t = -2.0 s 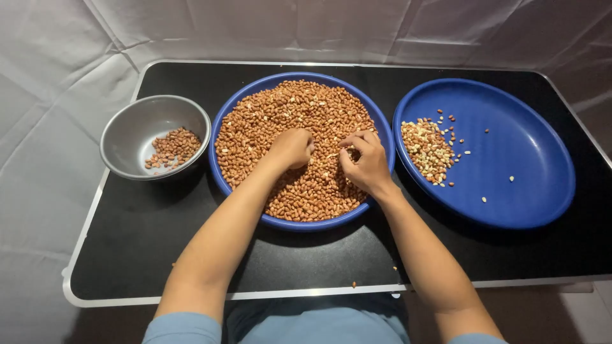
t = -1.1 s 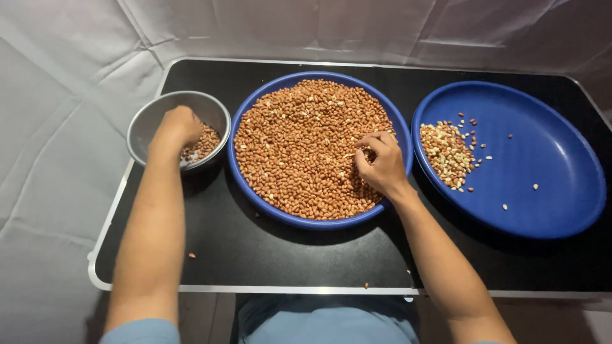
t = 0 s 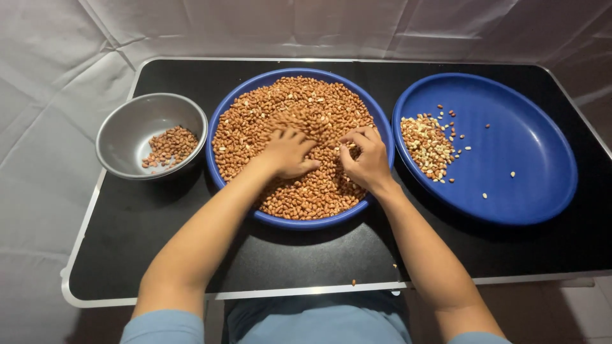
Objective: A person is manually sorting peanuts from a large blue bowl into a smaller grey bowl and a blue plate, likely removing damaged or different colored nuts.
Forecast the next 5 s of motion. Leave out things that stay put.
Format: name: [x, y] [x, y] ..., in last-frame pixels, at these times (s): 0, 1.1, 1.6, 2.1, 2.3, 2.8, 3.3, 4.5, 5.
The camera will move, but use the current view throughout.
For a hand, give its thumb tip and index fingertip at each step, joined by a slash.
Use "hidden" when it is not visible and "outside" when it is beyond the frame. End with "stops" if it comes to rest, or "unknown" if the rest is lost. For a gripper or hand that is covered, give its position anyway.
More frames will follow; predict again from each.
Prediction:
small bunch of pale peanuts: hidden hidden hidden [344, 134] [337, 144] [322, 167] [308, 190] [344, 167] [342, 159]
left hand: [324, 163]/[316, 145] [281, 138]/[283, 114] [274, 144]/[278, 128] [275, 146]/[279, 131] stops
right hand: [343, 147]/[340, 142] [315, 163]/[311, 157] [320, 143]/[319, 142] [334, 131]/[338, 125] [323, 143]/[326, 137] [316, 163]/[310, 169] [300, 198]/[300, 194] [336, 175]/[331, 168] [332, 162]/[331, 162]

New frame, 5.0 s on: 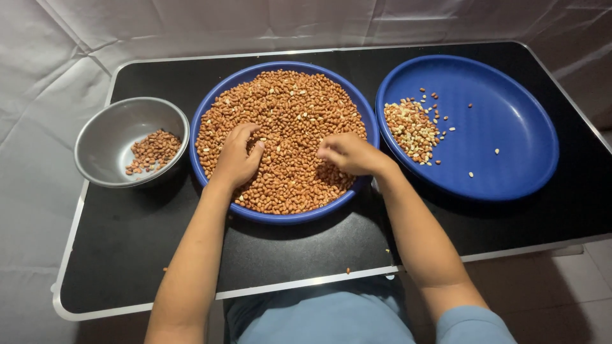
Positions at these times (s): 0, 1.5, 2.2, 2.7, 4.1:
small bunch of pale peanuts: [327, 150] [350, 133] [327, 152] [300, 155] [300, 174]
right hand: [317, 154]/[316, 154] [350, 111]/[340, 113] [327, 155]/[319, 151] [295, 158]/[286, 152] [298, 181]/[287, 176]

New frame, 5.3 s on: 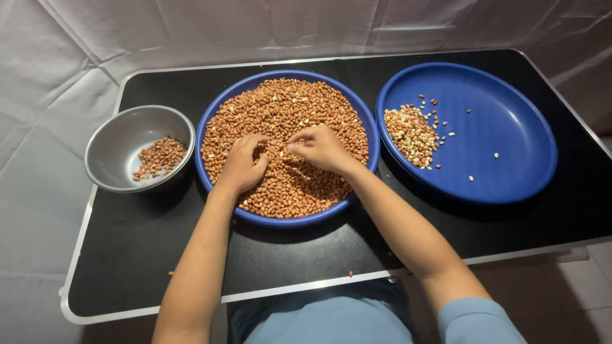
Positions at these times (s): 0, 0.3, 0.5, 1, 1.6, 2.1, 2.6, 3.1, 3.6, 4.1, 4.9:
small bunch of pale peanuts: [296, 144] [287, 152] [296, 139] [414, 105] hidden hidden hidden hidden hidden hidden hidden
right hand: [287, 146]/[285, 137] [283, 157]/[279, 155] [289, 147]/[287, 143] [407, 94]/[406, 96] [296, 150]/[331, 126] [261, 182]/[276, 155] [319, 163]/[314, 144] [325, 156]/[318, 149] [303, 167]/[299, 161] [314, 169]/[309, 170] [301, 166]/[298, 167]

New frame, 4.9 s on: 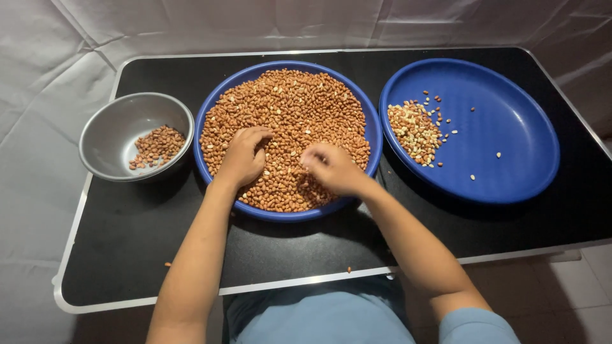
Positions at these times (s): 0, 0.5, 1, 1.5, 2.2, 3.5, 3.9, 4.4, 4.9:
small bunch of pale peanuts: [312, 159] [346, 153] [347, 172] [343, 164] [333, 170] [375, 126] [429, 109] hidden hidden
left hand: [260, 150]/[274, 137] [260, 151]/[273, 138] [260, 151]/[274, 138] [260, 151]/[274, 137] [261, 152]/[274, 137] [260, 150]/[274, 137] [263, 152]/[274, 138] [304, 150]/[276, 113] [335, 170]/[326, 140]
right hand: [302, 161]/[299, 161] [342, 158]/[340, 153] [340, 180]/[337, 175] [338, 170]/[335, 168] [328, 178]/[323, 173] [370, 112]/[365, 118] [436, 98]/[440, 91] [330, 152]/[339, 129] [337, 156]/[337, 126]

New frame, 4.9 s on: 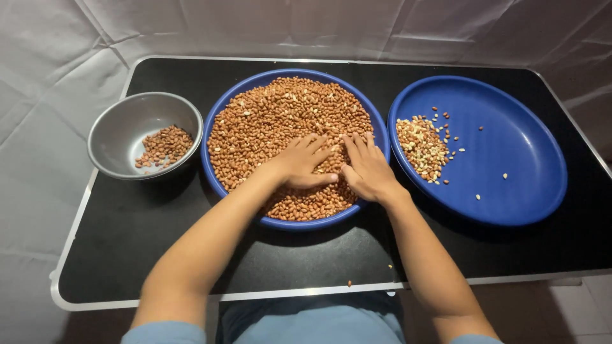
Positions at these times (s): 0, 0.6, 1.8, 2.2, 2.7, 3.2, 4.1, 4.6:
left hand: [340, 181]/[333, 151] [304, 172]/[307, 126] [307, 173]/[301, 149] [314, 144]/[304, 128] [320, 121]/[320, 117] [306, 128]/[301, 125] [278, 144]/[273, 102] [264, 131]/[275, 118]
right hand: [343, 167]/[345, 137] [342, 172]/[339, 146] stops

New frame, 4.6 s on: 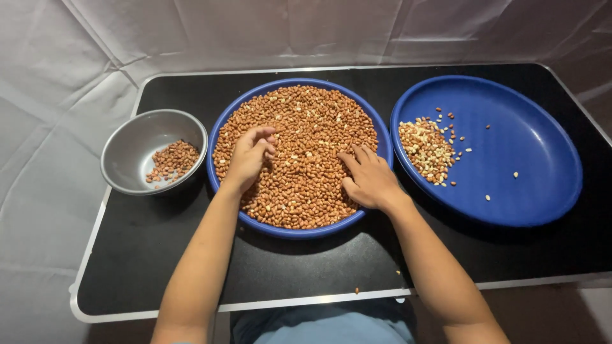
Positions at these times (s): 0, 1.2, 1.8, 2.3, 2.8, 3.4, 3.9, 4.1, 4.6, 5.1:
small bunch of reddish peanuts: [268, 144] [272, 170] [265, 157] [275, 169] [247, 156] [274, 171] [278, 170] [277, 159] [284, 167] [257, 155]
left hand: [266, 142]/[275, 129] [275, 177]/[279, 171] [277, 159]/[277, 152] [280, 172]/[280, 170] [244, 136]/[255, 139] [276, 177]/[283, 170] [283, 176]/[282, 173] [283, 162]/[282, 157] [286, 171]/[290, 167] [259, 136]/[265, 136]

